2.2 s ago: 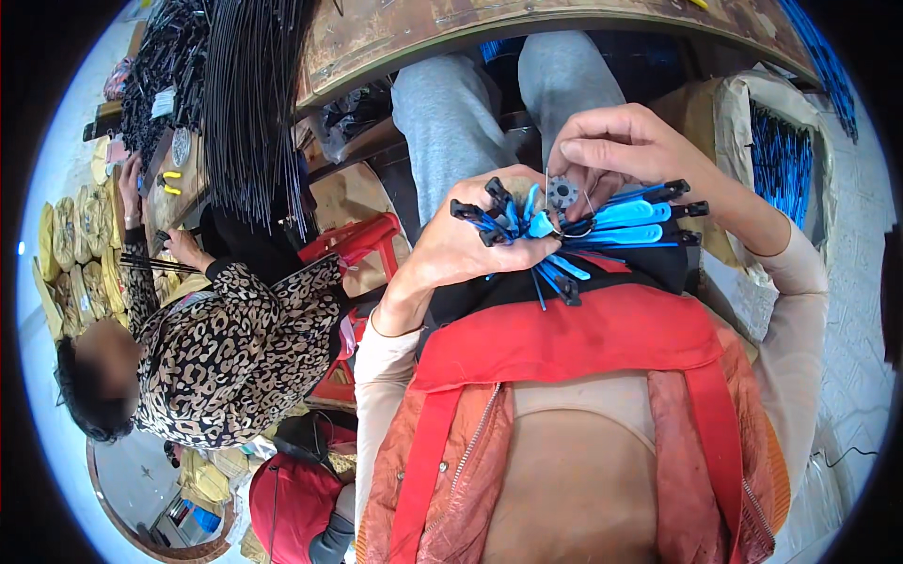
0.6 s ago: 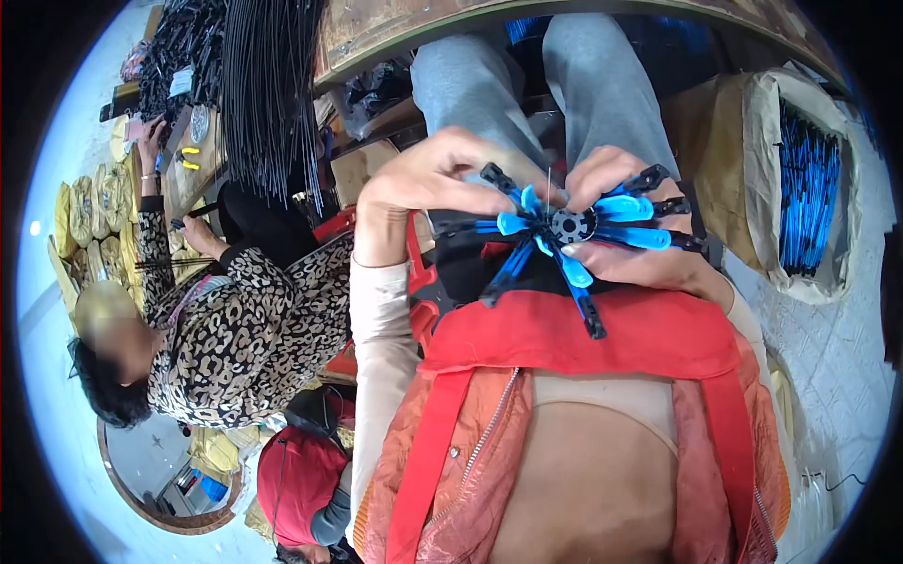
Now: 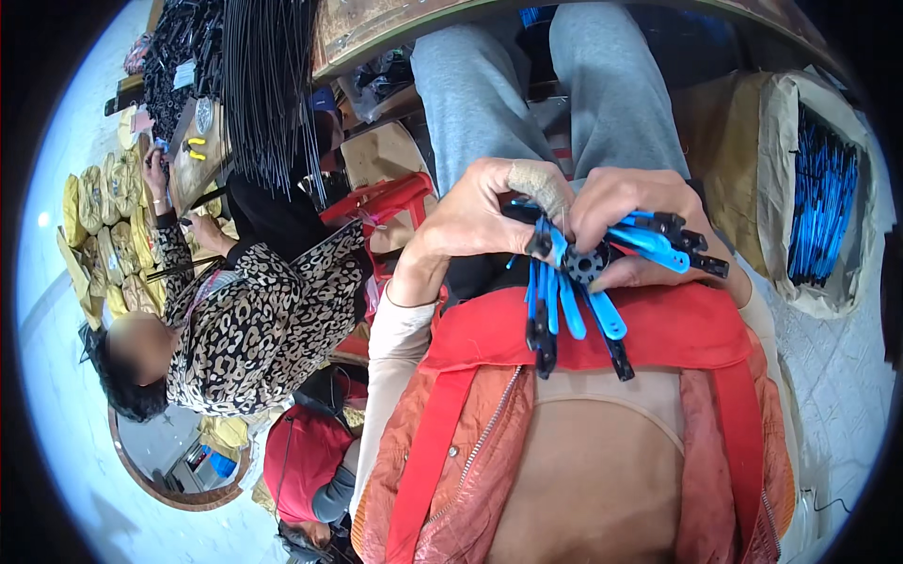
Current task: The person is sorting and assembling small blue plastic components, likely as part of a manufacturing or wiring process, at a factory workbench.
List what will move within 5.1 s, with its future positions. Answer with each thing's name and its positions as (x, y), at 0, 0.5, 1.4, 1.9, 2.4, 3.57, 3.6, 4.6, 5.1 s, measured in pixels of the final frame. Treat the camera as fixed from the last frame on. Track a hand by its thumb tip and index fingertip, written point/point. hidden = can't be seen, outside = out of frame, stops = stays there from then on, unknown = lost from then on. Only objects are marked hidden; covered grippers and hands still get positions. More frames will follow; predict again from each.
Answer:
blue umbrella rib assembly with gray hub: (584, 268) (631, 273) (590, 151) (600, 150) (602, 189) (546, 172) (545, 172) (535, 259) (532, 255)
yellow-handled pliers: hidden hidden hidden hidden hidden hidden hidden (581, 295) (605, 286)
left hand: (555, 258)/(556, 230) (605, 267)/(595, 244) (582, 166)/(547, 126) (593, 174)/(565, 133) (603, 230)/(586, 192) (581, 176)/(561, 147) (581, 176)/(560, 148) (582, 295)/(582, 225) (578, 293)/(579, 243)
right hand: (593, 292)/(591, 242) (645, 291)/(638, 240) (590, 152)/(599, 118) (629, 202)/(641, 116) (604, 210)/(598, 197) unknown

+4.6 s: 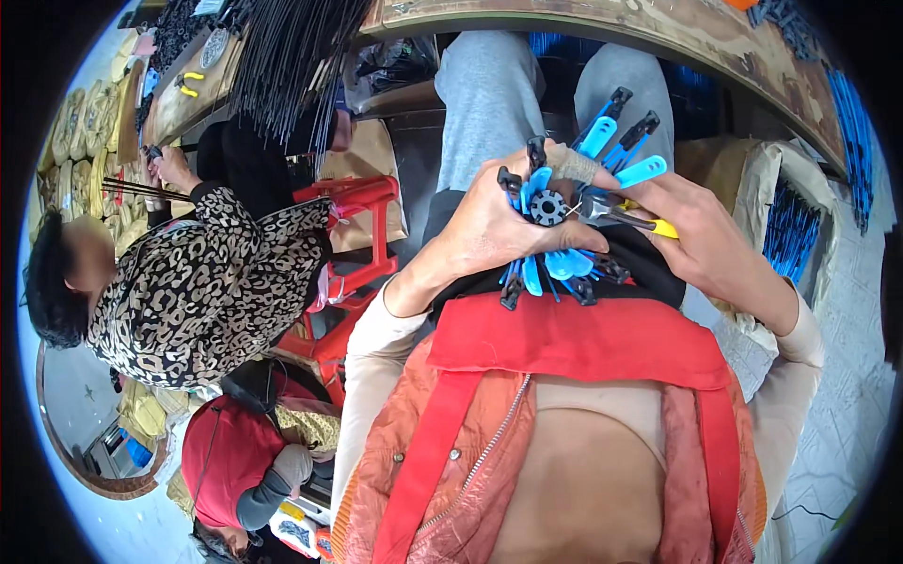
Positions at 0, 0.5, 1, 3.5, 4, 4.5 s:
blue umbrella rib assembly with gray hub: (557, 211) (558, 204) (566, 184) (572, 149) (439, 98) (818, 100)
yellow-handled pliers: (628, 214) (638, 220) (636, 206) (650, 199) (701, 39) (740, 48)
left hand: (597, 251)/(606, 184) (594, 248)/(600, 201) (597, 236)/(594, 183) (598, 210)/(590, 179) (405, 67)/(432, 48) unknown
right hand: (648, 226)/(623, 191) (666, 238)/(641, 202) (658, 232)/(644, 182) (644, 223)/(650, 225) (700, 74)/(713, 57) (741, 203)/(767, 98)

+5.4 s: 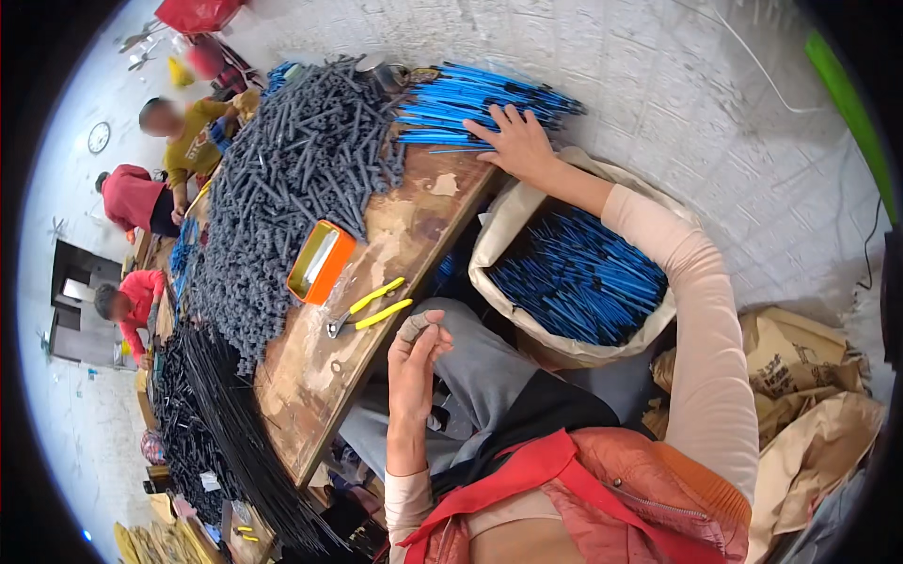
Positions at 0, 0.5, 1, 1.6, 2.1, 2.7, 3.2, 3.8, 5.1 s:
blue umbrella rib assembly with gray hub: (473, 120) (479, 149) (479, 149) (479, 149) (479, 149) hidden hidden hidden hidden
bunch of blue umbrella ribs with black tips: hidden hidden hidden (618, 264) (631, 230) (704, 267) (602, 320) (515, 349) (489, 398)
left hand: (430, 328)/(438, 314) (469, 332)/(480, 320) (464, 342)/(473, 330) (485, 340)/(496, 328) (501, 313)/(508, 301) (559, 380)/(560, 357) (535, 356)/(507, 294) (503, 312)/(509, 314) (483, 402)/(496, 390)
right hand: (485, 156)/(467, 119) (621, 235)/(621, 232) (602, 246)/(600, 240) (594, 263)/(601, 256) (619, 210)/(615, 198) (693, 237)/(676, 227) (603, 295)/(587, 299) (615, 268)/(612, 252) (593, 263)/(598, 256)

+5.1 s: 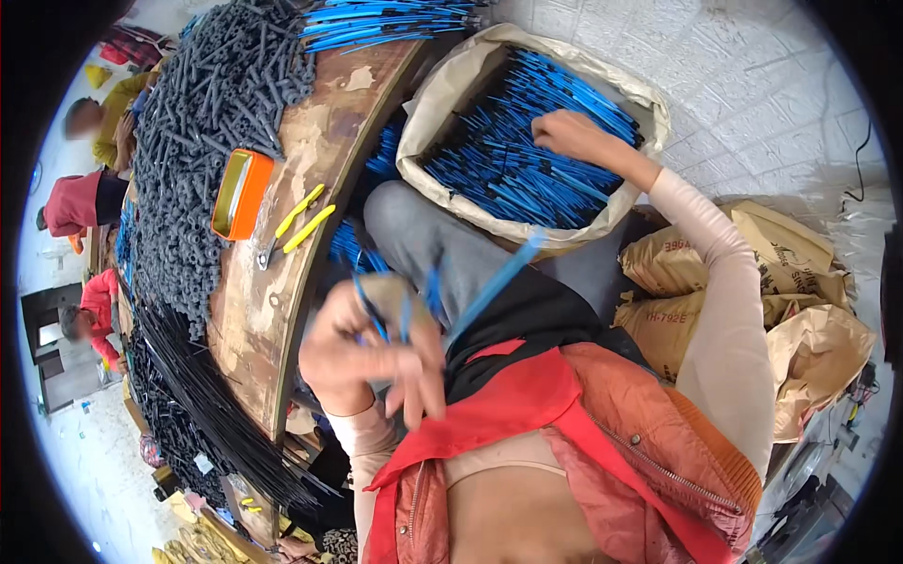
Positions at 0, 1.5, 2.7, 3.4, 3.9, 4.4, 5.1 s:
bunch of blue umbrella ribs with black tips: (409, 310) (382, 265) (404, 237) (344, 287) (383, 271) (374, 239) (335, 275)
left hand: (402, 317)/(418, 299) (357, 244)/(358, 234) (395, 195)/(395, 177) (299, 272)/(315, 266) (413, 287)/(408, 274) (363, 202)/(360, 187) (296, 253)/(315, 236)
right hand: (536, 145)/(541, 137) (495, 183)/(497, 179) (562, 3)/outside (520, 117)/(521, 117) (522, 152)/(514, 139) (516, 102)/(518, 99) (497, 130)/(502, 127)

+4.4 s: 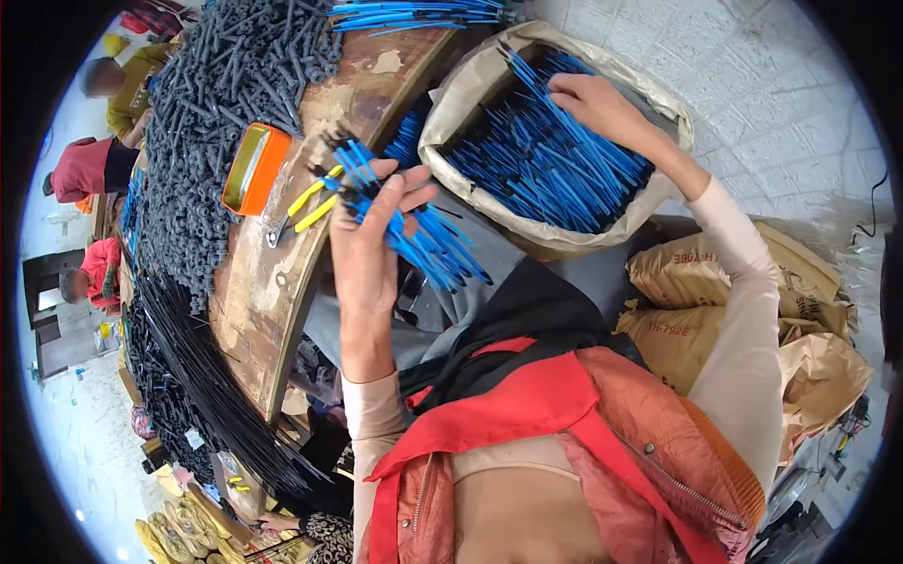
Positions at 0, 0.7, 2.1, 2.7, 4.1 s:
bunch of blue umbrella ribs with black tips: (402, 219) (362, 250) (305, 351) (323, 348) (302, 334)
left hand: (396, 181)/(394, 165) (325, 223)/(345, 208) (296, 344)/(283, 327) (293, 342)/(282, 319) (268, 332)/(290, 295)
right hand: (554, 101)/(556, 98) (531, 126)/(536, 124) (539, 136)/(543, 135) (521, 122)/(518, 107) (271, 146)/(263, 144)

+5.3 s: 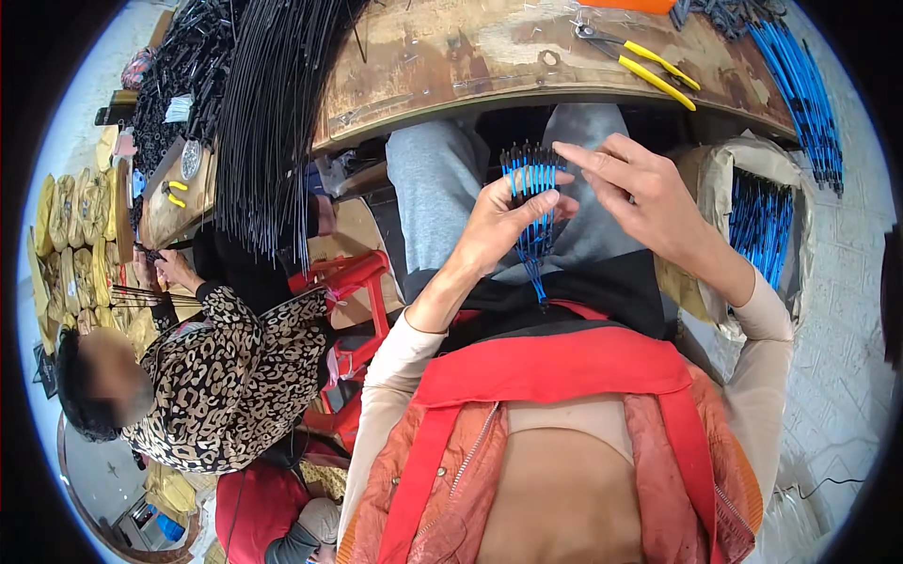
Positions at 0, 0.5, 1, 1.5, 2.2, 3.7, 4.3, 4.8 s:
bunch of blue umbrella ribs with black tips: hidden (532, 205) (536, 204) (538, 205) (542, 206) (535, 147) (535, 117) (519, 128)
right hand: (606, 183)/(569, 149) (602, 166)/(572, 144) (591, 163)/(571, 145) (603, 175)/(573, 144) (606, 170)/(573, 145) outside outside (606, 79)/(571, 49)

